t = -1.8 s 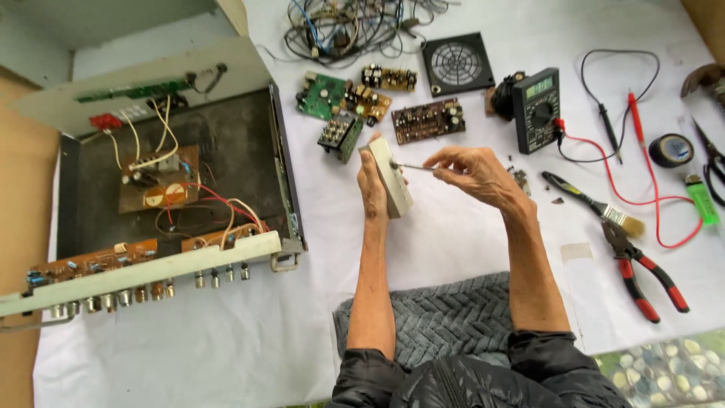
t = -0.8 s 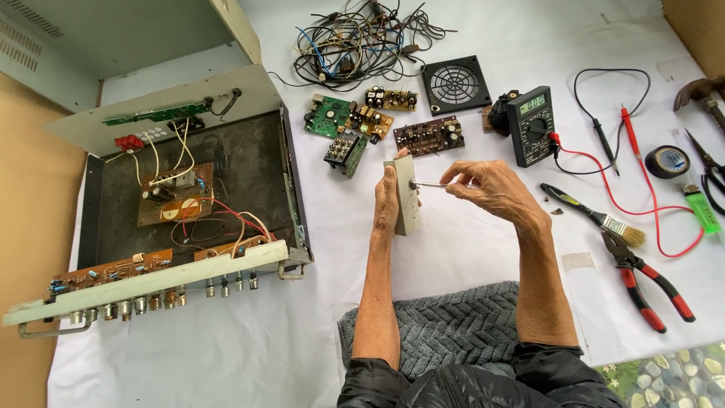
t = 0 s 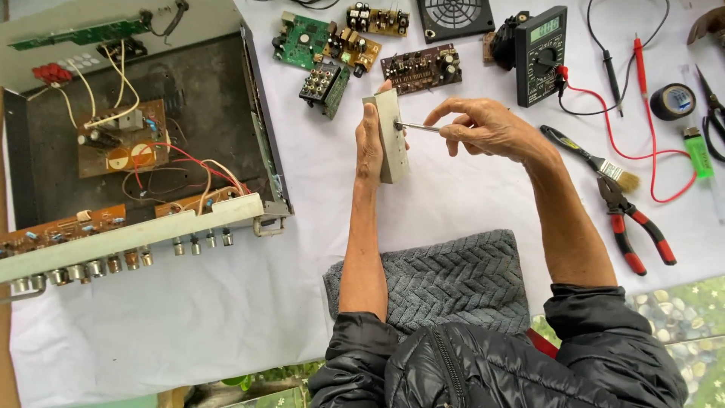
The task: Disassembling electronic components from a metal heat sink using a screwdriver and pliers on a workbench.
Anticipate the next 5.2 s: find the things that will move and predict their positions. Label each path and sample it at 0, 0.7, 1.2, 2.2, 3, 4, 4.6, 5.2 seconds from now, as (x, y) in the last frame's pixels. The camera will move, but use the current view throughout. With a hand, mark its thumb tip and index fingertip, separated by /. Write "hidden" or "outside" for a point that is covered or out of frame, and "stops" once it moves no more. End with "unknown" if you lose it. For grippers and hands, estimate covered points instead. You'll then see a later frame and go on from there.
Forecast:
small clear-handled screwdriver: (444, 130) (445, 132) (452, 131) (449, 135) (449, 136) (451, 133) (427, 108) (436, 134)
right hand: (437, 131)/(427, 125) (446, 138)/(430, 130) (449, 137)/(435, 128) (444, 135)/(428, 132) (446, 141)/(444, 139) (449, 137)/(446, 130) (417, 121)/(420, 118) (438, 136)/(431, 127)

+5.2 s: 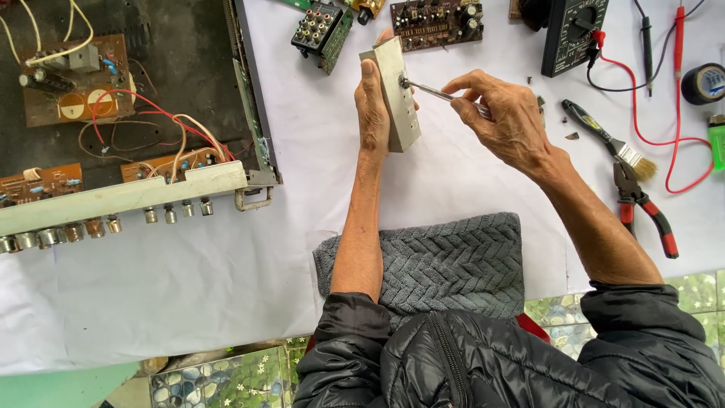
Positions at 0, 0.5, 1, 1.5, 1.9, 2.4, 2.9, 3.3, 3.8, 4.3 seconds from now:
gray metal heat sink: (395, 94) (396, 94) (402, 99) (406, 105) (373, 90) (371, 91) (374, 91) (380, 90) stops
small clear-handled screwdriver: (453, 100) (454, 99) (462, 94) (466, 83) (421, 25) (407, 56) (403, 61) (403, 66) stops
left hand: (364, 63)/(386, 35) (364, 65)/(395, 48) (376, 64)/(401, 35) (380, 61)/(414, 39) (323, 53)/(379, 61) (326, 51)/(371, 54) (334, 51)/(375, 51) (338, 46)/(382, 57) (342, 43)/(385, 58) (352, 46)/(374, 32)
right hand: (455, 102)/(448, 91) (455, 100)/(446, 92) (459, 98)/(455, 91) (483, 70)/(462, 80) (421, 35)/(421, 20) (409, 59)/(407, 49) (406, 64)/(403, 55) (404, 66)/(402, 56) stops

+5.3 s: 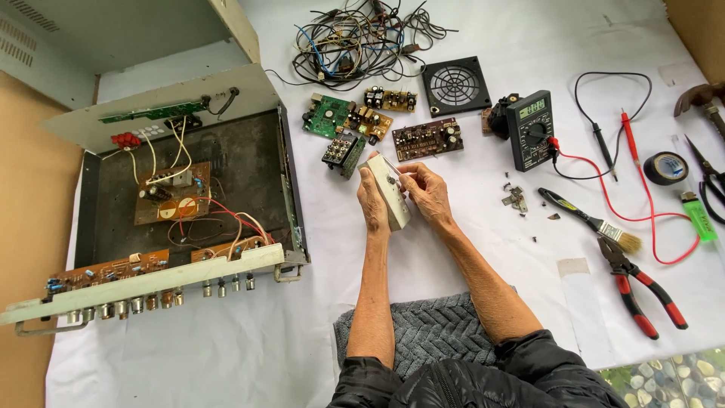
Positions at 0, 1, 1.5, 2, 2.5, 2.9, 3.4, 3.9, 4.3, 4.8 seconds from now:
small clear-handled screwdriver: (398, 173) (399, 175) (399, 175) (400, 176) (401, 174) (401, 176) (400, 174) (401, 175) (401, 175) (413, 174)

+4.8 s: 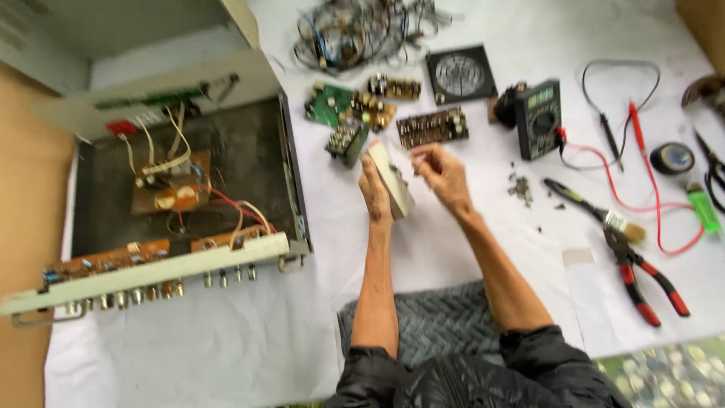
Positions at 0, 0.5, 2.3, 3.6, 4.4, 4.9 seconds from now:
small clear-handled screwdriver: (418, 163) (446, 180) hidden (442, 172) stops
left hand: (370, 156)/(390, 146) (365, 152)/(394, 162) (371, 150)/(387, 138) (370, 148)/(400, 163) stops
right hand: (414, 165)/(412, 155) (441, 183)/(438, 174) outside (440, 176)/(437, 170) stops

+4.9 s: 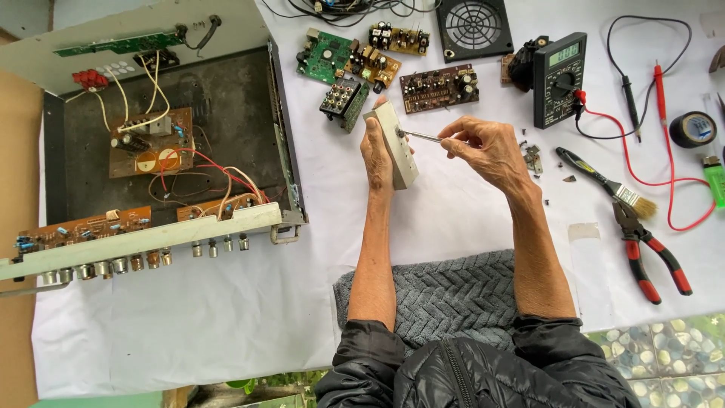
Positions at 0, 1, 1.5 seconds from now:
gray metal heat sink: (395, 144) (411, 147) (413, 151)
small clear-handled screwdriver: (445, 141) (462, 140) (463, 145)
left hand: (368, 108)/(399, 127) (391, 115)/(409, 98) (392, 120)/(413, 100)
right hand: (440, 142)/(440, 137) (461, 138)/(459, 146) (459, 148)/(471, 146)

